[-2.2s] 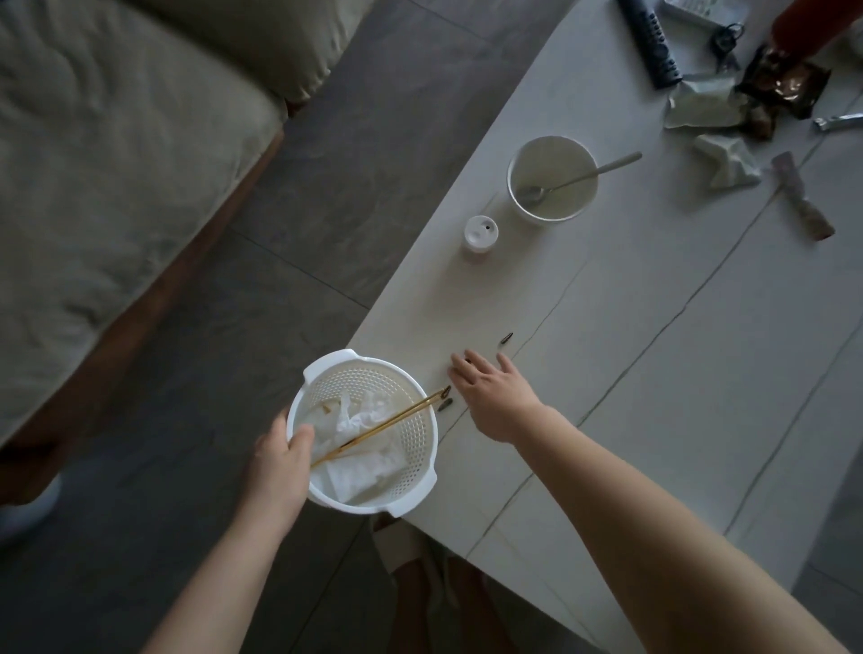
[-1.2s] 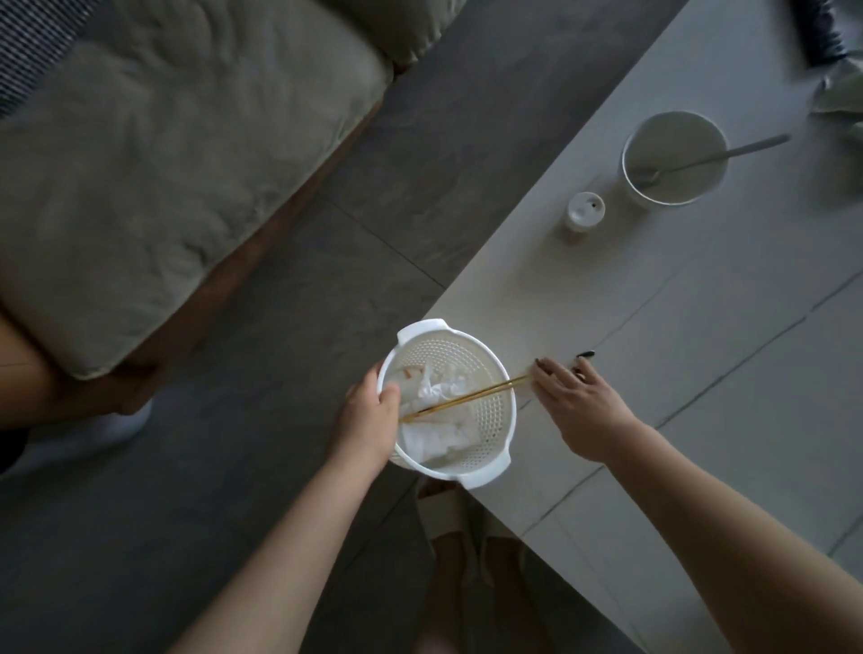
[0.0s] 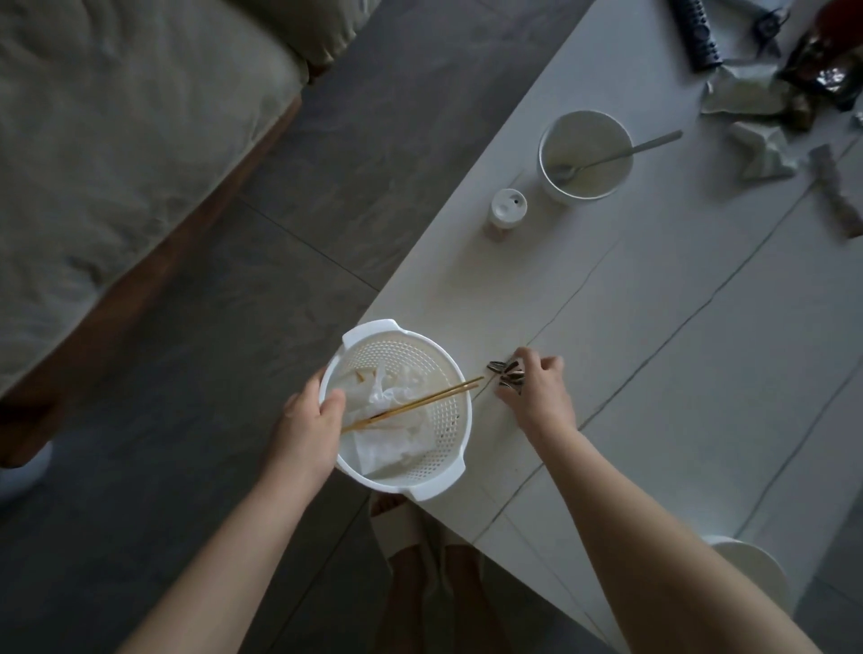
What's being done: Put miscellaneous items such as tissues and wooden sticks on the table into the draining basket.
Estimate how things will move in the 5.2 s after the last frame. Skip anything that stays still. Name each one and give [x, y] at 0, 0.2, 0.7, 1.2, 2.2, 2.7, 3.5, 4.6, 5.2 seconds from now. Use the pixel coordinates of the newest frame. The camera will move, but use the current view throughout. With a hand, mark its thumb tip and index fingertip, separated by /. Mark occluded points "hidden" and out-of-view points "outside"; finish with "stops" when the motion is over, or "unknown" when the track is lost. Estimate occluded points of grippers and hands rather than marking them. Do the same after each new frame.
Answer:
white draining basket with tissues and chopsticks: [396, 410] [398, 406] [410, 403] [420, 413] [411, 395] [418, 393] [430, 396] [442, 382] [435, 368]
bunch of sunflower seed shells: [507, 372] [496, 367] [539, 367] [398, 437] [392, 415] [397, 412] [407, 410] [426, 404] [418, 385]
left hand: [332, 386]/[335, 369] [335, 382]/[337, 363] [348, 381]/[348, 361] [358, 398]/[356, 378] [348, 377]/[351, 362] [356, 373]/[358, 355] [371, 370]/[372, 349] [385, 380]/[386, 357] [377, 373]/[381, 344]
right hand: [499, 384]/[514, 357] [493, 369]/[502, 361] [529, 368]/[527, 364] [495, 395]/[486, 382] [499, 377]/[500, 367] [510, 382]/[507, 379] [542, 388]/[535, 382] [561, 379]/[558, 367] [550, 349]/[549, 350]

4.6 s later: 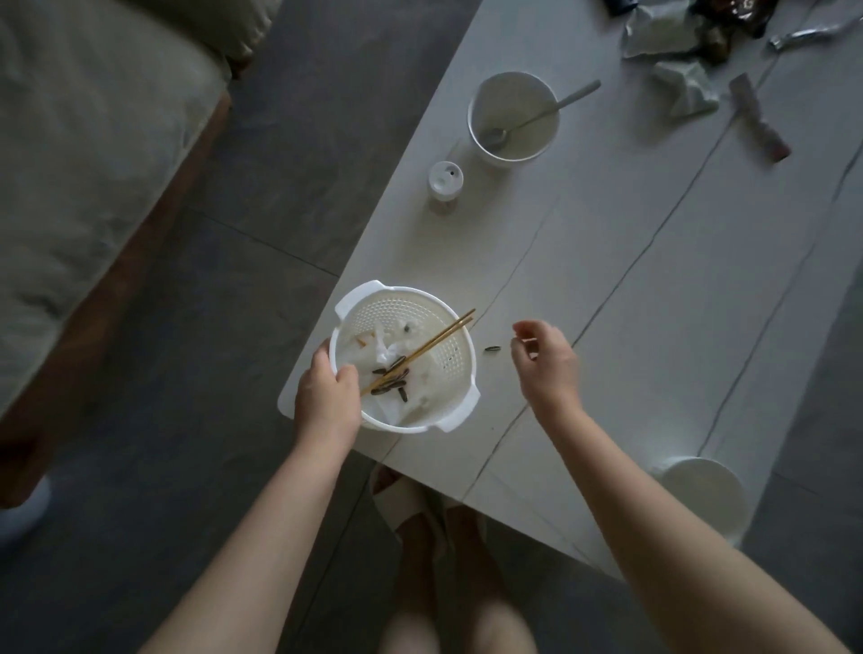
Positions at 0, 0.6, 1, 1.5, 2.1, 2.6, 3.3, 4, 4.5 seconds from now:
white draining basket with tissues and chopsticks: [403, 357] [394, 345] [393, 297] [311, 201] [307, 131] [325, 148] [284, 125] [376, 306] [488, 455]
bunch of sunflower seed shells: [391, 380] [380, 364] [387, 319] [294, 219] [291, 147] [308, 163] [273, 145] [374, 342] [486, 491]
left hand: [347, 364]/[347, 343] [338, 358]/[339, 331] [332, 311]/[334, 292] [245, 195]/[255, 173] [248, 128]/[246, 104] [272, 136]/[277, 117] [218, 118]/[224, 97] [307, 317]/[307, 295] [407, 481]/[404, 427]
right hand: [516, 337]/[513, 327] [502, 310]/[502, 312] [446, 246]/[441, 248] [419, 137]/[419, 140] [447, 160]/[447, 162] [437, 133]/[438, 134] [294, 91]/[293, 89] [414, 329]/[410, 320] [561, 514]/[618, 446]

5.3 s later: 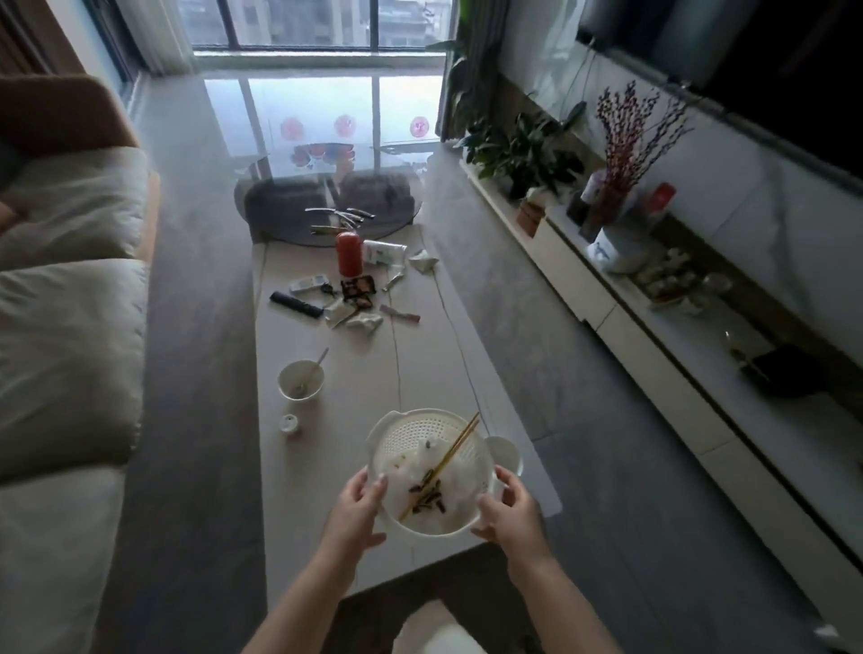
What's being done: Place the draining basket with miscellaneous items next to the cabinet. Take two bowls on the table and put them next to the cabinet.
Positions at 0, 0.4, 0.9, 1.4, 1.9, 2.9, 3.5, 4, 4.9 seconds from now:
white draining basket with tissues and chopsticks: [431, 471] [642, 507] outside outside outside outside outside outside hidden
bunch of sunflower seed shells: [429, 496] [630, 525] outside outside outside outside outside outside hidden
left hand: [386, 477]/[382, 465] [589, 489]/[568, 472] [832, 543]/[818, 526] outside outside outside outside outside [731, 521]/[701, 531]
right hand: [475, 497]/[485, 465] [667, 538]/[677, 510] outside outside outside outside outside outside [759, 492]/[745, 489]

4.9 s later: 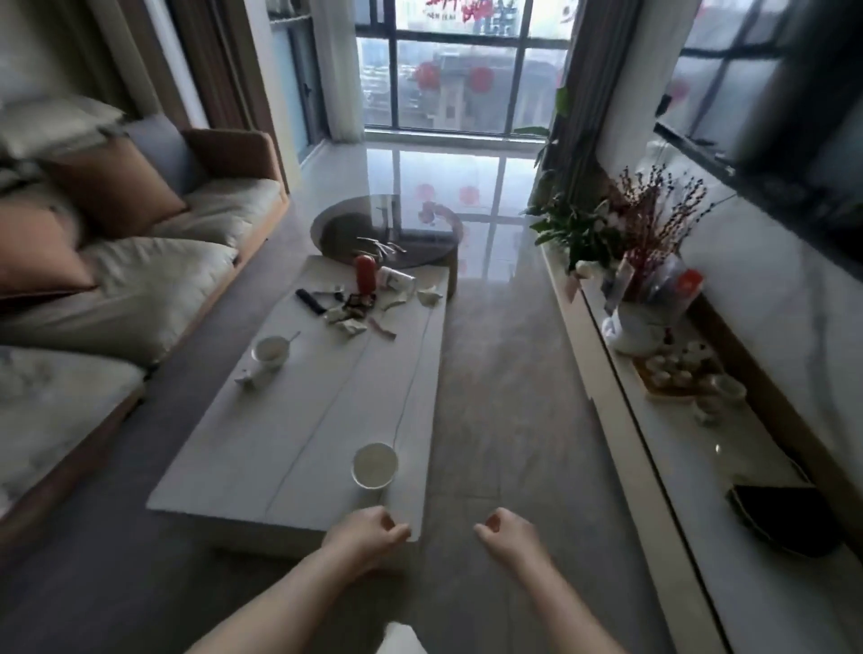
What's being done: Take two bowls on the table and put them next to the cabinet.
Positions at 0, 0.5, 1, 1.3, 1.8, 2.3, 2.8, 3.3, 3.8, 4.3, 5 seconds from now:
empty white bowl: [375, 467] [375, 467] [375, 467] [375, 467] [371, 464] [334, 408] [314, 381] [323, 377] [342, 371] [414, 417] [624, 529]
white bowl with a metal spoon: [271, 352] [271, 352] [271, 352] [271, 352] [271, 352] [271, 352] [271, 352] [272, 351] [296, 363] [366, 388] [556, 468]
left hand: [411, 522]/[396, 529] [320, 477]/[314, 491] [337, 447]/[340, 457] [341, 451]/[338, 456] [351, 453]/[355, 455] [312, 398]/[319, 401] [276, 357]/[278, 365] [271, 367]/[267, 365] [289, 378]/[282, 374] [354, 404]/[347, 400] [538, 480]/[533, 468]
right hand: [474, 521]/[482, 524] [377, 474]/[385, 482] [382, 444]/[392, 445] [389, 451]/[399, 446] [389, 455]/[387, 453] [350, 408]/[349, 401] [327, 383]/[332, 378] [334, 381]/[340, 376] [352, 378]/[361, 375] [416, 432]/[430, 433] [623, 557]/[636, 559]

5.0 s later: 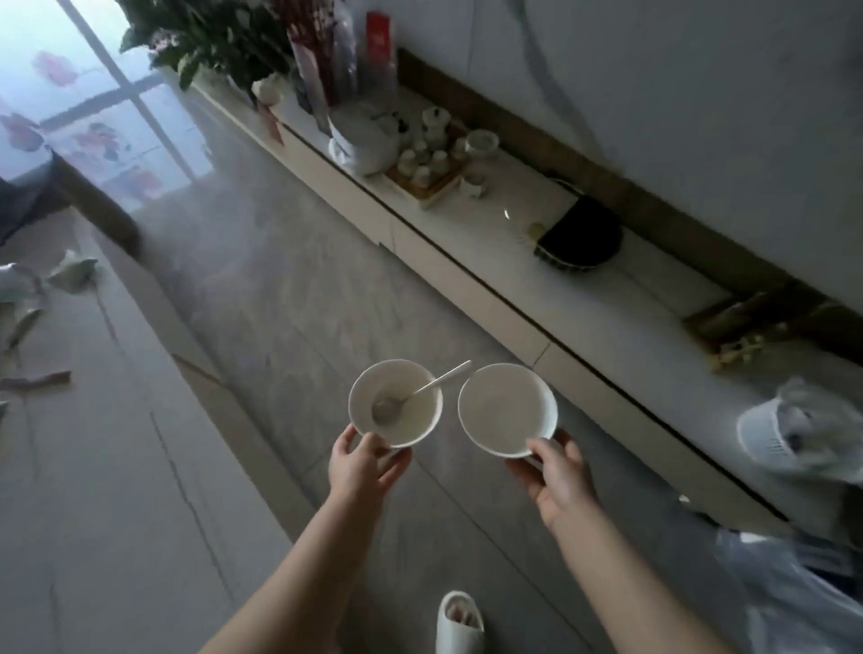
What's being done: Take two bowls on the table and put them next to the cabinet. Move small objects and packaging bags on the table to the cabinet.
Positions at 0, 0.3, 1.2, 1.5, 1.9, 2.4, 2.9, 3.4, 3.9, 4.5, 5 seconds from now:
empty white bowl: [507, 410] [636, 392] [744, 402] [725, 400] [728, 395] [726, 395] [727, 392] [727, 392] hidden hidden hidden
white bowl with a metal spoon: [395, 403] [522, 359] [665, 347] [663, 354] [667, 354] [661, 354] [660, 350] [660, 350] [660, 350] hidden hidden
left hand: [385, 441]/[370, 421] [507, 387]/[495, 369] [644, 363]/[632, 344] [644, 373]/[632, 352] [647, 372]/[634, 352] [639, 368]/[629, 352] [635, 375]/[625, 359] [567, 367]/[553, 363] [357, 403]/[349, 421] outside outside
right hand: [525, 442]/[534, 424] [649, 425]/[656, 414] [731, 430]/[743, 431] [713, 425]/[726, 429] [713, 420]/[730, 423] [707, 418]/[720, 419] [679, 415]/[687, 418] [606, 362]/[602, 356] [390, 374]/[396, 367] outside/[11, 462] outside

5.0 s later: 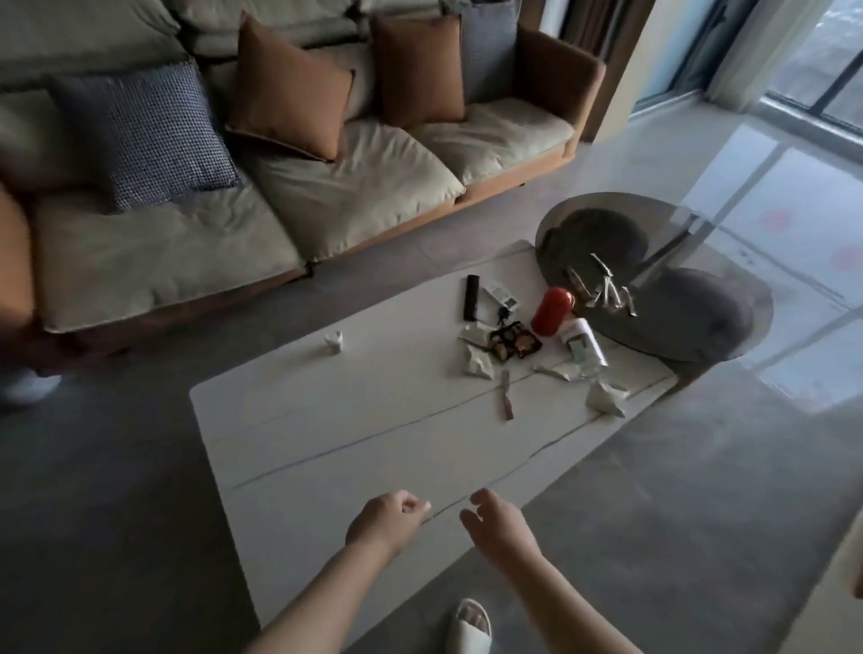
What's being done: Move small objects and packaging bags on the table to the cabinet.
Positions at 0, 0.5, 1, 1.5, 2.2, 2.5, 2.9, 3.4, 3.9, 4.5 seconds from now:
small white toothpick holder: [334, 341] [334, 341] [334, 341] [334, 341] [350, 338] [391, 371] [447, 389] [490, 385] [493, 385] [509, 423]
pinkish-brown stick sachet: [507, 395] [507, 395] [507, 395] [507, 395] [507, 395] [507, 395] [507, 395] [513, 379] [528, 374] [546, 429]
silver stick sachet: [552, 372] [552, 372] [552, 372] [552, 372] [552, 372] [552, 372] [552, 372] [552, 372] [564, 382] [552, 428]
left hand: [429, 499]/[419, 508] [459, 425]/[447, 430] [423, 377]/[410, 376] [378, 346]/[364, 338] [350, 341]/[348, 331] [391, 371]/[393, 360] [453, 389]/[445, 369] [497, 388]/[490, 367] [497, 388]/[495, 370] [523, 427]/[510, 413]
right hand: [464, 504]/[473, 492] [485, 431]/[492, 428] [435, 393]/[441, 385] [397, 392]/[393, 362] [397, 397]/[389, 363] [412, 395]/[406, 374] [493, 393]/[489, 380] [517, 388]/[519, 383] [542, 382]/[541, 370] [548, 425]/[547, 423]

